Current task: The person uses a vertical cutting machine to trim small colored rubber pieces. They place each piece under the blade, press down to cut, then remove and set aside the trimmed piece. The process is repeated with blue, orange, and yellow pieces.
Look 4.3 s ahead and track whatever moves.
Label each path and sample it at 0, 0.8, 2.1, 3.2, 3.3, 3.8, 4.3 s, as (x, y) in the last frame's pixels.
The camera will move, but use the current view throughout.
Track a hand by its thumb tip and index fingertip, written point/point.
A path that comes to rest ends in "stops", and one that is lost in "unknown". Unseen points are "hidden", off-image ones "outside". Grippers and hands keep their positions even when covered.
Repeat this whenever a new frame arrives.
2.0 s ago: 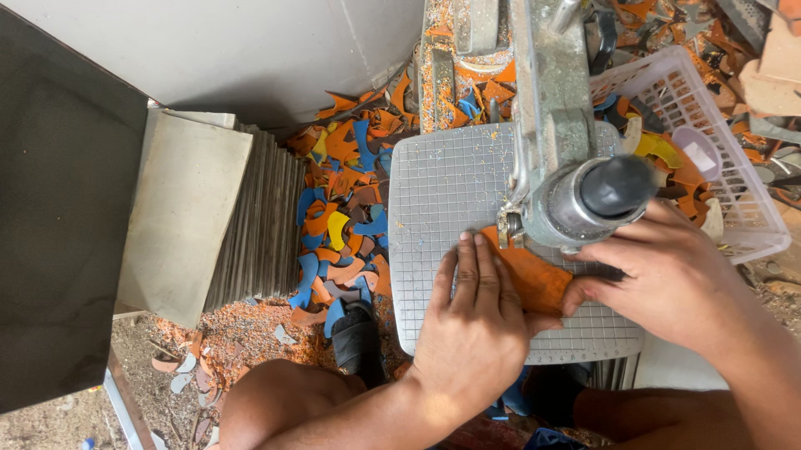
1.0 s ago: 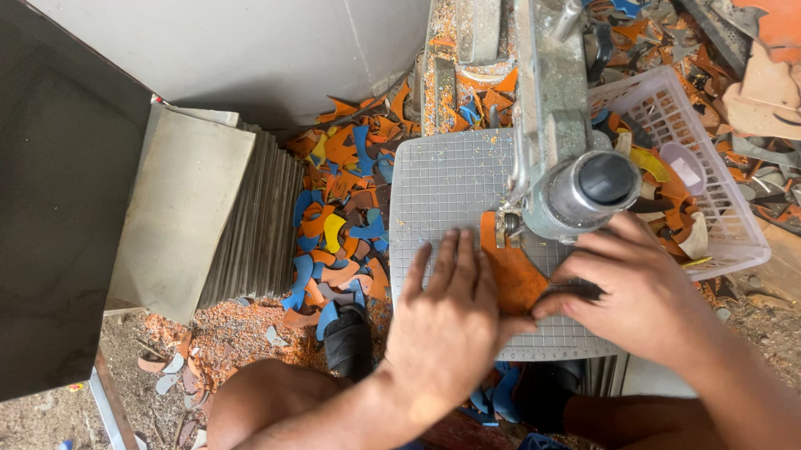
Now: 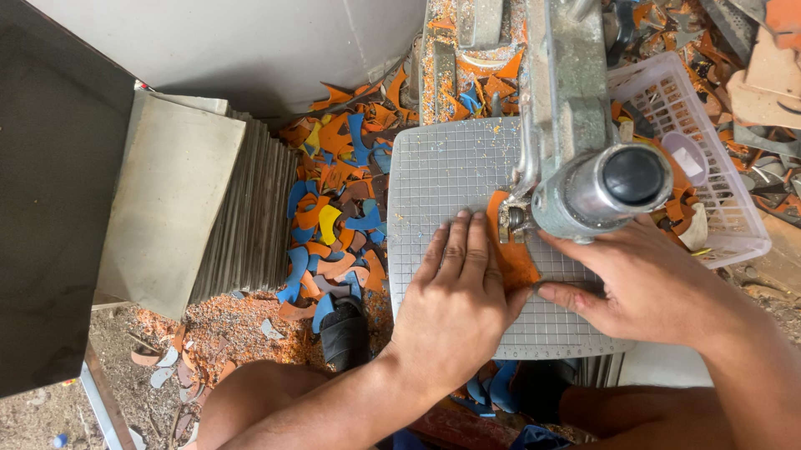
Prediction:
orange rubber piece: (511, 250) (504, 236) (500, 221) (502, 195) (503, 193) (499, 144) (389, 130)
left hand: (525, 293)/(480, 241) (507, 280)/(486, 211) (497, 257)/(480, 208) (493, 235)/(502, 196) (493, 235)/(500, 199) (484, 183)/(489, 153) (384, 153)/(376, 121)
right hand: (542, 300)/(541, 231) (525, 297)/(542, 236) (519, 283)/(543, 218) (519, 268)/(551, 237) (519, 266)/(551, 235) (526, 256)/(547, 191) (608, 168)/(623, 138)

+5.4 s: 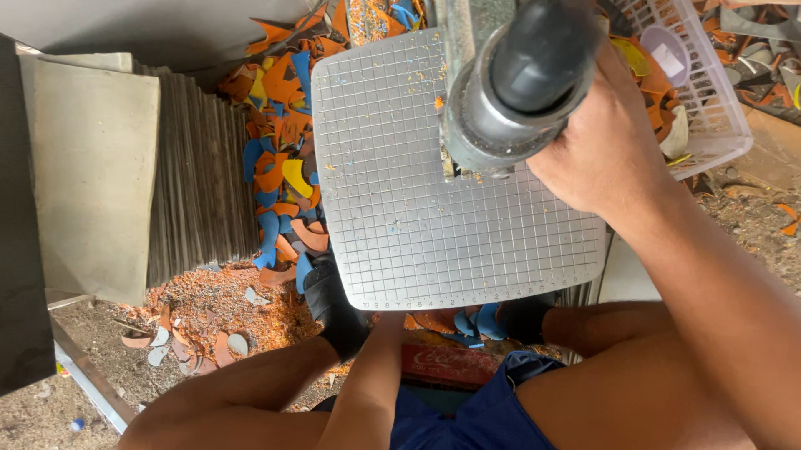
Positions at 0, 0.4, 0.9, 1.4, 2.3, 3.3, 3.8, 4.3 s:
orange rubber piece: hidden hidden (480, 377) (430, 280) (472, 232) stops
left hand: (413, 278)/(409, 266) (417, 281)/(417, 268) (443, 351)/(458, 326) (431, 282)/(430, 226) (459, 276)/(436, 212) (460, 267)/(436, 205) stops
right hand: (497, 108)/(518, 56) (512, 120)/(536, 24) (510, 111)/(541, 33) (524, 123)/(539, 35) (506, 296)/(501, 211) (506, 280)/(499, 202) stops

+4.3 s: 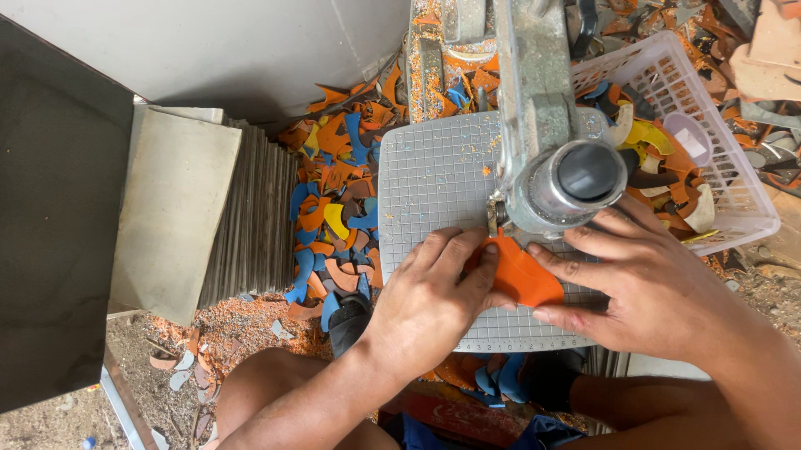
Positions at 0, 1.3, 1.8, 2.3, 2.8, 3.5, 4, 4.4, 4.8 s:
orange rubber piece: (519, 273) (502, 266) (495, 263) (492, 262) (495, 256) (501, 244) (503, 239) (505, 233) (499, 228)
left hand: (508, 307)/(490, 252) (486, 292)/(472, 252) (482, 294)/(444, 255) (542, 301)/(467, 285) (538, 300)/(468, 277) (535, 302)/(468, 265) (540, 297)/(471, 256) (538, 294)/(472, 254) (521, 289)/(464, 254)
right hand: (545, 322)/(538, 258) (514, 313)/(526, 249) (524, 319)/(523, 245) (550, 295)/(531, 260) (546, 280)/(523, 231) (554, 273)/(531, 235) (553, 268)/(542, 243) (560, 269)/(544, 243) (542, 261)/(541, 248)

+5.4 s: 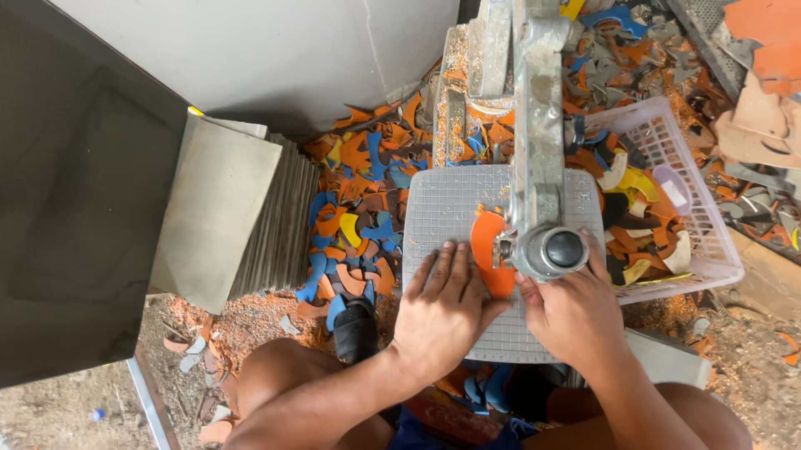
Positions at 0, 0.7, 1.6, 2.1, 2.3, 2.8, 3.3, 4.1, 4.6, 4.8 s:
orange rubber piece: (491, 255) (492, 251) (498, 243) (496, 240) (495, 240) (496, 235) (495, 230) (472, 228) (373, 234) hidden
left hand: (508, 312)/(469, 272) (504, 302)/(473, 269) (496, 290)/(477, 255) (491, 287)/(480, 241) (489, 284)/(486, 229) (488, 281)/(482, 244) (486, 279)/(480, 242) (480, 245)/(489, 202) (375, 255)/(369, 213) (338, 309)/(321, 285)
right hand: (523, 283)/(521, 269) (522, 285)/(519, 273) (522, 282)/(523, 271) (528, 291)/(522, 278) (527, 289)/(526, 274) (529, 297)/(522, 280) (532, 294)/(526, 265) (568, 265)/(572, 216) (589, 236)/(617, 193) (595, 239)/(627, 202)

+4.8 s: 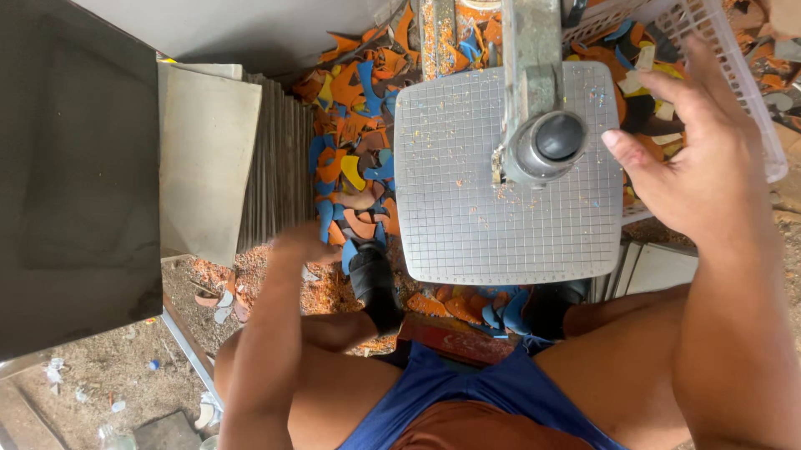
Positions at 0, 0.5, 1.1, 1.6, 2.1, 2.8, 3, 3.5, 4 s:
orange rubber piece with tan back: hidden hidden hidden (526, 325) (523, 288) (502, 233) (509, 219) (513, 215) (515, 214)
left hand: (340, 256)/(321, 235) (434, 268)/(428, 249) (457, 288)/(459, 273) (509, 333)/(510, 313) (516, 310)/(505, 290) (520, 282)/(470, 219) (527, 263)/(477, 216) (533, 255)/(483, 214) (534, 255)/(484, 212)
right hand: (607, 134)/(647, 79) (596, 145)/(625, 90) (611, 159)/(639, 105) (623, 154)/(648, 108) (611, 165)/(627, 113) (565, 253)/(563, 188) (559, 250)/(543, 209) (563, 245)/(546, 211) (567, 238)/(548, 211)

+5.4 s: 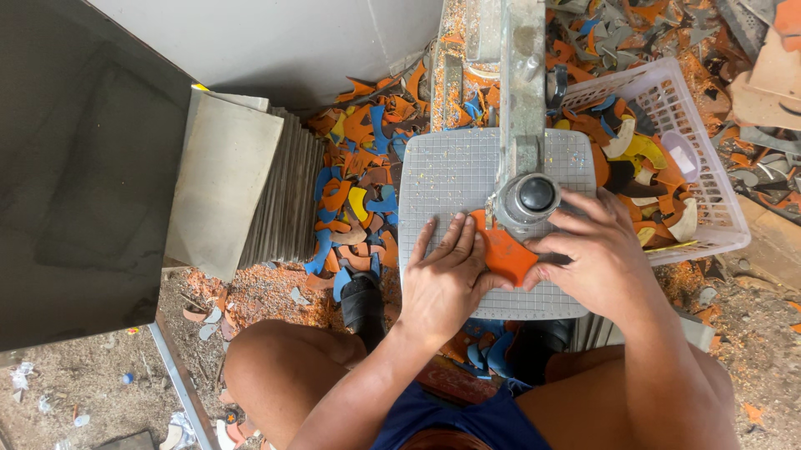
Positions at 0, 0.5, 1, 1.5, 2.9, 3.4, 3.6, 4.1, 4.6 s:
orange rubber piece with tan back: (503, 249) (499, 248) (491, 244) (481, 239) (477, 232) (481, 226) (482, 220) stops
left hand: (510, 285)/(479, 238) (497, 282)/(475, 229) (479, 271)/(475, 219) (459, 269)/(469, 216) (453, 258)/(473, 204) (495, 266)/(460, 220) (494, 256)/(461, 219) (496, 253)/(464, 215) (489, 253)/(464, 204)
right hand: (535, 276)/(535, 248) (529, 272)/(533, 249) (508, 278)/(527, 250) (488, 279)/(516, 254) (475, 275)/(514, 251) (503, 284)/(520, 227) (500, 282)/(516, 225) stops

